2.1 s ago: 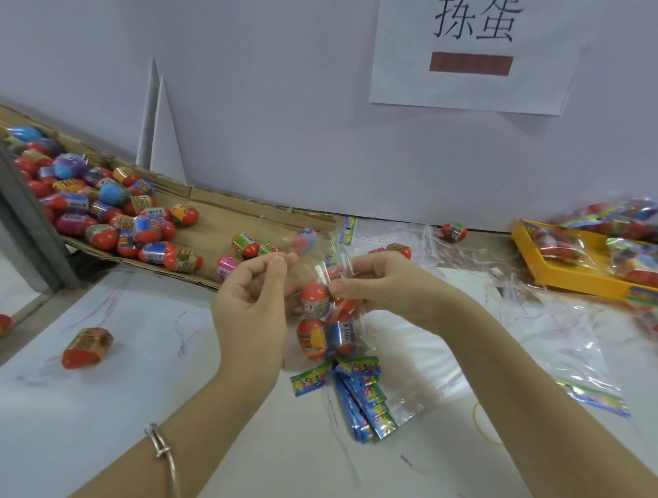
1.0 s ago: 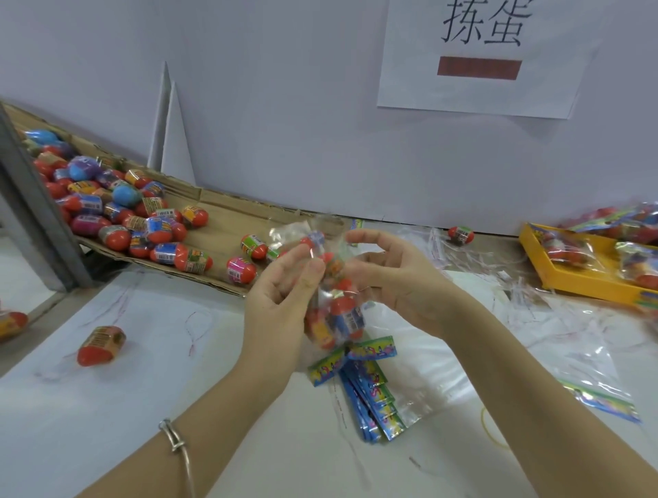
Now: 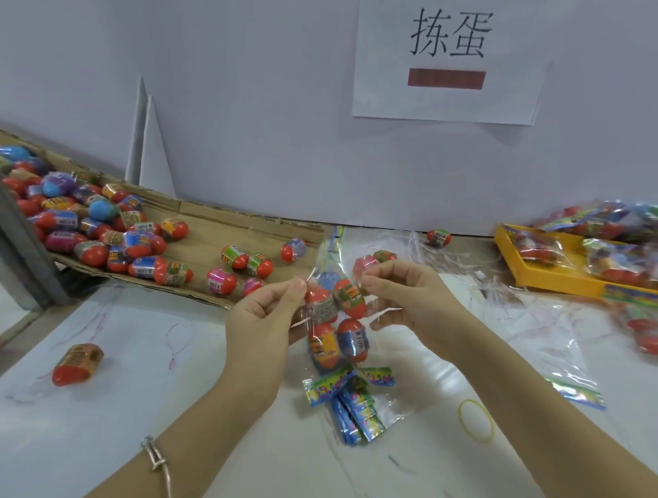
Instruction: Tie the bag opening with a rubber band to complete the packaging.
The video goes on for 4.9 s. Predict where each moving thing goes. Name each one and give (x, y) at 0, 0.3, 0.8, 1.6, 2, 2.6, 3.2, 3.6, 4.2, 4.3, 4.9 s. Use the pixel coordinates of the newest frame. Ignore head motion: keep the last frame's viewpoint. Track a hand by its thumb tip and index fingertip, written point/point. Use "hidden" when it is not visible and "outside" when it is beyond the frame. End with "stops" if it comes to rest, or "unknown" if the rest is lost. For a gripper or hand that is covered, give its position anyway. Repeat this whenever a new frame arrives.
clear bag already filled with four toy eggs: (337, 323) (334, 331) (334, 328) (337, 330) (338, 331) (337, 331) (343, 334) (343, 339) (342, 340) (341, 340) (336, 335)
left hand: (306, 285)/(317, 285) (297, 294)/(309, 293) (296, 291)/(308, 280) (303, 295)/(321, 280) (306, 298)/(325, 292) (309, 295)/(322, 292) (299, 303)/(315, 328) (289, 321)/(304, 331) (300, 303)/(323, 303) (300, 304)/(322, 302) (325, 315)/(318, 284)
right hand: (360, 285)/(360, 284) (359, 296)/(360, 294) (365, 298)/(360, 285) (367, 299)/(367, 288) (370, 300)/(369, 288) (372, 303)/(376, 297) (375, 306)/(386, 302) (377, 310)/(385, 308) (374, 307)/(382, 313) (376, 310)/(381, 316) (383, 305)/(377, 313)

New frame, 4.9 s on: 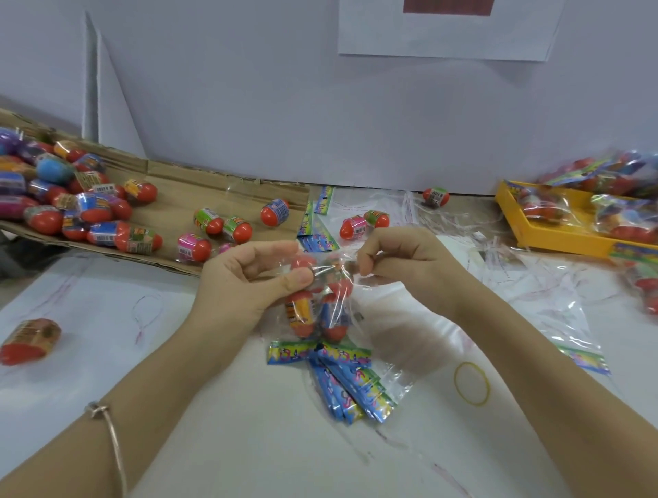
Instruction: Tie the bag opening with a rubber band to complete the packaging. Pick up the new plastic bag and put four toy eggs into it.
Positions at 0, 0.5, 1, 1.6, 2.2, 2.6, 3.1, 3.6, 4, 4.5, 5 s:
clear bag already filled with four toy eggs: (319, 303) (316, 278) (311, 278) (302, 287) (318, 185) (297, 218) (299, 225) (302, 229) (325, 233) (625, 199) hidden
left hand: (305, 281)/(298, 247) (300, 265)/(273, 222) (270, 230)/(285, 239) (289, 242)/(295, 250) (251, 216)/(278, 249) (276, 240)/(298, 241) (274, 246)/(295, 241) (263, 245)/(279, 245) (288, 253)/(303, 249) unknown
right hand: (372, 269)/(364, 277) (351, 263)/(344, 248) (350, 264)/(351, 259) (340, 257)/(328, 245) (359, 201)/(363, 188) (339, 243)/(356, 194) (334, 254)/(333, 242) (341, 256)/(336, 251) (318, 264)/(323, 237) outside/(630, 184) (401, 308)/(394, 261)

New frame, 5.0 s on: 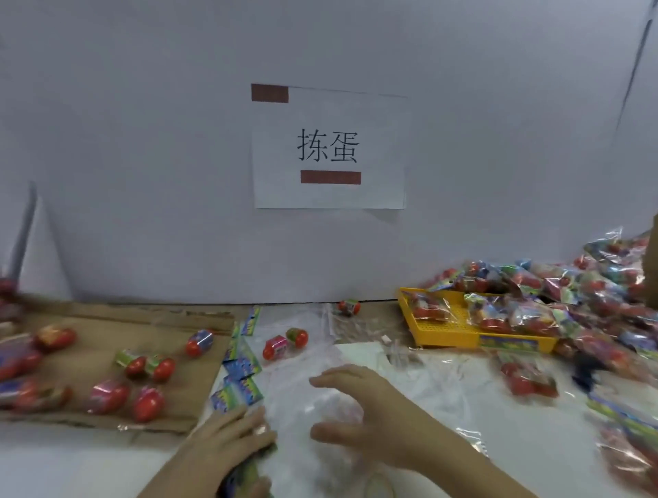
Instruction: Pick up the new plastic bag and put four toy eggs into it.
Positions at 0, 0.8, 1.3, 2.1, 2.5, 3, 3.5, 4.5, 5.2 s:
new clear plastic bag with colorful header: hidden (240, 389) (265, 366) (174, 383) (152, 394) (81, 379) (90, 394) (162, 395) (116, 402)
red toy egg with blue wrapper: (199, 343) (199, 343) (199, 343) (199, 343) (199, 343) (191, 354) (214, 305) (231, 307) (242, 339)
left hand: (257, 428)/(281, 430) (186, 385)/(202, 386) (203, 393)/(201, 379) (177, 392)/(198, 363) (167, 382)/(179, 373) (54, 355)/(61, 341) (89, 351)/(68, 342) (204, 391)/(170, 358) (163, 383)/(151, 358)
right hand: (308, 432)/(303, 383) (298, 359)/(302, 330) (309, 341)/(308, 343) (229, 370)/(204, 372) (356, 372)/(328, 355) (194, 359)/(167, 345) (181, 306)/(195, 302) (204, 303)/(214, 295) (207, 349)/(218, 332)

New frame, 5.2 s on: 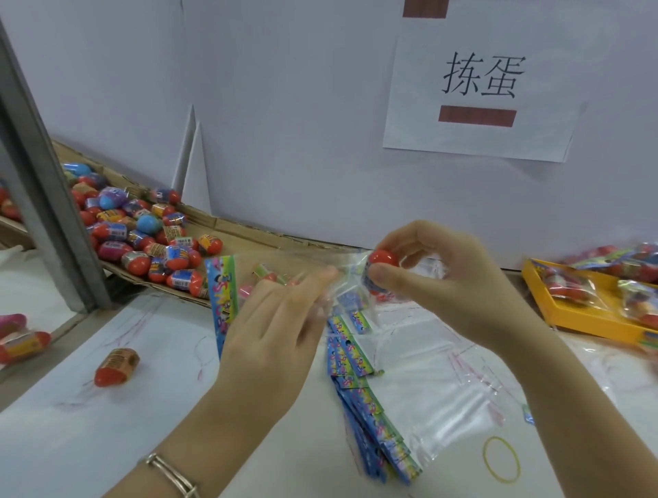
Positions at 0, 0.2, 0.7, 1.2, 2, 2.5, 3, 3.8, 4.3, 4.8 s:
new clear plastic bag with colorful header: (288, 298) (278, 294) (272, 289) (333, 348) (331, 337) (326, 297) (239, 245) (318, 285) (335, 290) (341, 282)
red toy egg with blue wrapper: (379, 271) (363, 262) (349, 261) (365, 294) (329, 338) (309, 314) (227, 267) (296, 292) (309, 298) (307, 291)
red toy egg with pink wrapper: (280, 309) (280, 309) (280, 309) (280, 309) (280, 309) (280, 309) (280, 309) (371, 194) (362, 244) (345, 251)
left hand: (320, 293)/(321, 265) (320, 290)/(320, 266) (323, 286)/(325, 275) (374, 328)/(348, 248) (357, 312)/(363, 303) (329, 272)/(330, 266) (234, 236)/(235, 246) (322, 305)/(311, 268) (338, 317)/(331, 267) (347, 310)/(333, 254)
right hand: (370, 269)/(375, 256) (360, 275)/(366, 247) (356, 269)/(361, 245) (378, 310)/(368, 274) (347, 295)/(314, 316) (323, 313)/(313, 301) (323, 291)/(315, 284) (371, 207)/(383, 168) (364, 243)/(351, 221) (333, 250)/(330, 249)

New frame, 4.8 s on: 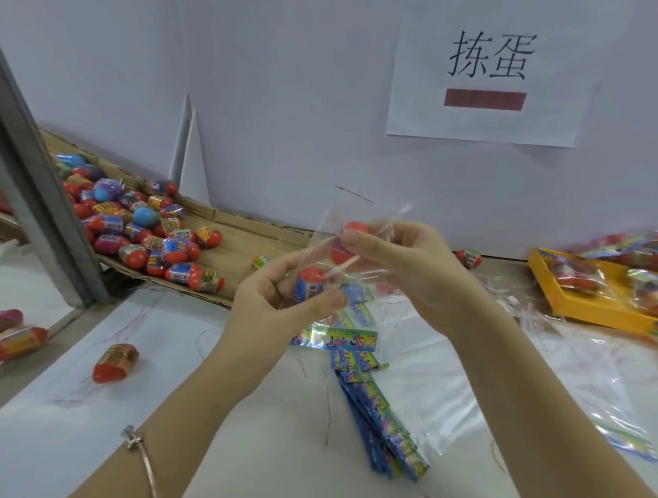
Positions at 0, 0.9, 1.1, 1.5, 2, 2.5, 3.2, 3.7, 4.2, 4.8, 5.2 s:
new clear plastic bag with colorful header: (344, 275) (331, 272) (319, 261) (247, 232) (231, 239) (307, 276) (313, 286) (305, 276) (282, 291) (249, 269) (209, 254)
red toy egg with blue wrapper: (309, 284) (304, 284) (293, 275) (229, 264) (209, 253) (279, 292) (291, 294) (276, 287) (266, 315) (234, 294) (197, 272)
red toy egg with pink wrapper: (349, 242) (337, 286) (329, 275) (259, 251) (243, 249) (308, 294) (320, 310) (309, 298) (290, 308) (257, 280) (219, 255)
red toy egg with green wrapper: hidden hidden hidden hidden (303, 276) (356, 191) (334, 270) (314, 254) (257, 268) (223, 242) (216, 240)
red toy egg with green wrapper: (261, 264) (261, 264) (261, 264) (261, 264) (261, 264) (261, 264) (261, 264) (261, 264) (260, 275) (259, 285) (259, 290)
left hand: (351, 304)/(336, 245) (335, 293)/(335, 264) (322, 285)/(320, 248) (261, 241)/(263, 235) (246, 239)/(248, 232) (326, 304)/(314, 275) (327, 288)/(330, 260) (314, 277)/(321, 254) (303, 269)/(292, 246) (264, 249)/(251, 238) (200, 230)/(210, 232)
right hand: (336, 241)/(332, 241) (317, 250)/(321, 253) (320, 249)/(316, 255) (329, 233)/(318, 235) (288, 279)/(292, 262) (346, 195)/(356, 162) (321, 192)/(319, 225) (320, 276)/(325, 271) (299, 280)/(302, 287) (306, 235)/(293, 239) (241, 284)/(254, 291)

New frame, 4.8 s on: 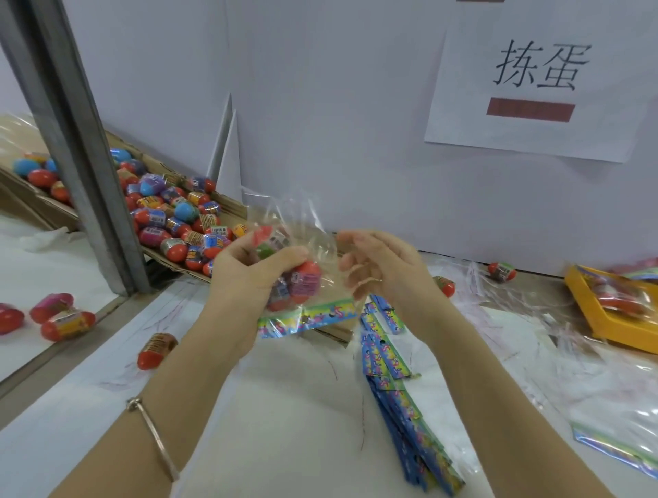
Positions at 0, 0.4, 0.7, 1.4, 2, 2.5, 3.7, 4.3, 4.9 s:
new clear plastic bag with colorful header: (293, 269) (251, 252) (280, 258) (356, 300) (359, 296) (355, 281) (351, 290) (366, 296) (363, 294)
red toy egg with blue wrapper: (278, 293) (238, 269) (263, 284) (330, 306) (329, 303) hidden (323, 304) (335, 297) (334, 295)
red toy egg with pink wrapper: (303, 281) (262, 254) (291, 273) (362, 325) (362, 320) (362, 306) (351, 310) (369, 318) (362, 316)
red toy egg with green wrapper: (269, 241) (261, 239) (255, 237) (346, 280) (344, 277) (334, 265) (330, 260) (357, 264) (360, 263)
red toy egg with green wrapper: (291, 284) (290, 289) (332, 248) (378, 221) (371, 260) (366, 254) (365, 267) (389, 272) (388, 281)
left hand: (308, 251)/(296, 239) (243, 229)/(252, 231) (283, 247)/(272, 234) (364, 305)/(366, 278) (373, 300)/(377, 268) (368, 286)/(366, 256) (341, 264)/(335, 239) (368, 294)/(354, 241) (378, 297)/(360, 264)
right hand: (347, 239)/(333, 242) (275, 283)/(287, 291) (320, 254)/(330, 252) (378, 210)/(380, 199) (365, 237)/(356, 234) (340, 246)/(347, 249) (350, 272)/(347, 253) (351, 289)/(355, 243) (359, 292)/(355, 234)

